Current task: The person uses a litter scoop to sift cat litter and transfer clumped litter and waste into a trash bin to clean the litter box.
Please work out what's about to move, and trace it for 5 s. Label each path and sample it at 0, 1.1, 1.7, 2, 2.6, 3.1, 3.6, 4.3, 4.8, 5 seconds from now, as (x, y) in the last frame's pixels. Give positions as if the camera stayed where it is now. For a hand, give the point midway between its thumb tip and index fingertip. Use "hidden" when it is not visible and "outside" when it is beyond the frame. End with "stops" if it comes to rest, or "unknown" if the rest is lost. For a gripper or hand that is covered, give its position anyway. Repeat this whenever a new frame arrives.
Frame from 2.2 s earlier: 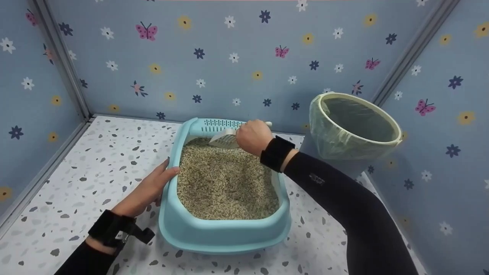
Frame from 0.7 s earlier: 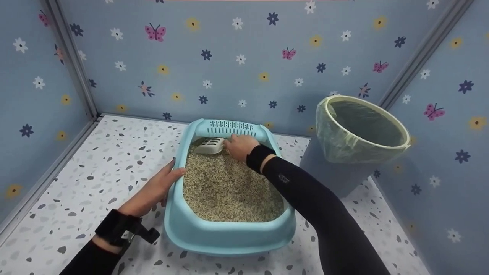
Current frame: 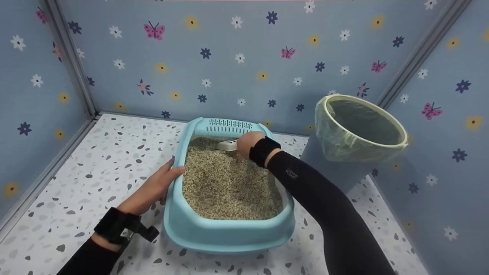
beige slotted litter scoop: (230, 145) (253, 160) (253, 158) (256, 154) (266, 179) (262, 185) (245, 187) (224, 193) (216, 193) (215, 193)
right hand: (241, 148) (262, 154) (267, 148) (266, 141) (269, 153) (268, 161) (254, 170) (235, 187) (222, 190) (222, 190)

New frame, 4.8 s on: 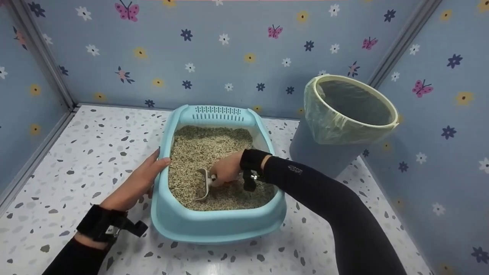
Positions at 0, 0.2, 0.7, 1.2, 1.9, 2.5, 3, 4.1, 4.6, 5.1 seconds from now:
beige slotted litter scoop: (205, 183) (204, 183) (194, 167) (193, 160) (207, 143) (221, 144) (227, 144) (246, 158) (253, 158) (248, 157)
right hand: (212, 180) (211, 179) (209, 165) (211, 157) (230, 144) (235, 145) (242, 146) (262, 159) stops

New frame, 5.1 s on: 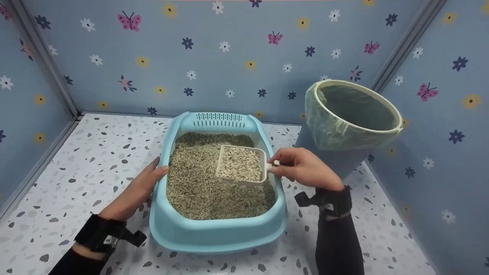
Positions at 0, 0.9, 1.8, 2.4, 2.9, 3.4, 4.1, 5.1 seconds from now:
beige slotted litter scoop: (248, 164) (250, 164) (241, 171) (243, 171) (258, 162) (244, 161) (249, 163) (253, 166)

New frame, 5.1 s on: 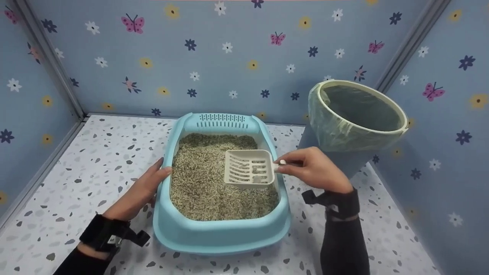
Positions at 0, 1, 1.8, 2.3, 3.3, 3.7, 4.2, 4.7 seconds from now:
beige slotted litter scoop: (255, 167) (255, 167) (252, 166) (254, 162) (279, 127) (301, 107) (333, 89) (347, 90)
right hand: (268, 166) (268, 166) (268, 169) (273, 165) (298, 135) (318, 119) (343, 104) (353, 105)

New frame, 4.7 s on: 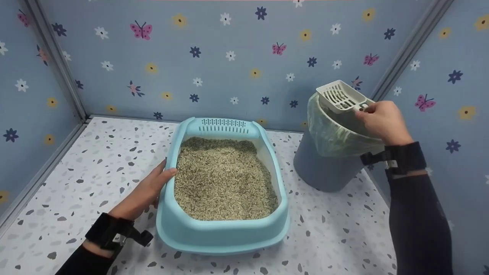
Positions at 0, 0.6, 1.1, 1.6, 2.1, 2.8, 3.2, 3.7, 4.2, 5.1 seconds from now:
beige slotted litter scoop: (345, 99) (350, 100) (350, 105) (346, 105) (346, 107) (350, 99) (349, 95) (305, 106) (256, 133) (225, 161)
right hand: (351, 114) (359, 117) (364, 118) (362, 117) (362, 117) (359, 114) (355, 110) (316, 119) (271, 140) (239, 165)

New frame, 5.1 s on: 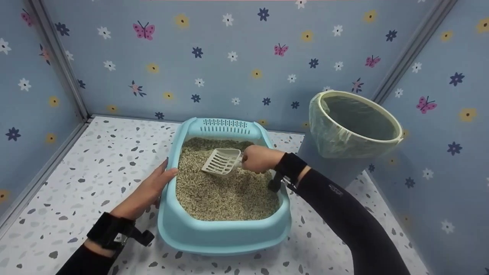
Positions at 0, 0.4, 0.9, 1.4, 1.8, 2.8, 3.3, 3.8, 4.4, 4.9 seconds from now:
left hand: (168, 157) (168, 157) (169, 157) (169, 156) (169, 157) (169, 156) (172, 167) (173, 159) (172, 179) (160, 166)
right hand: (241, 166) (244, 167) (243, 169) (239, 143) (255, 136) (270, 161) (270, 162) (276, 168) (274, 157) (281, 170)

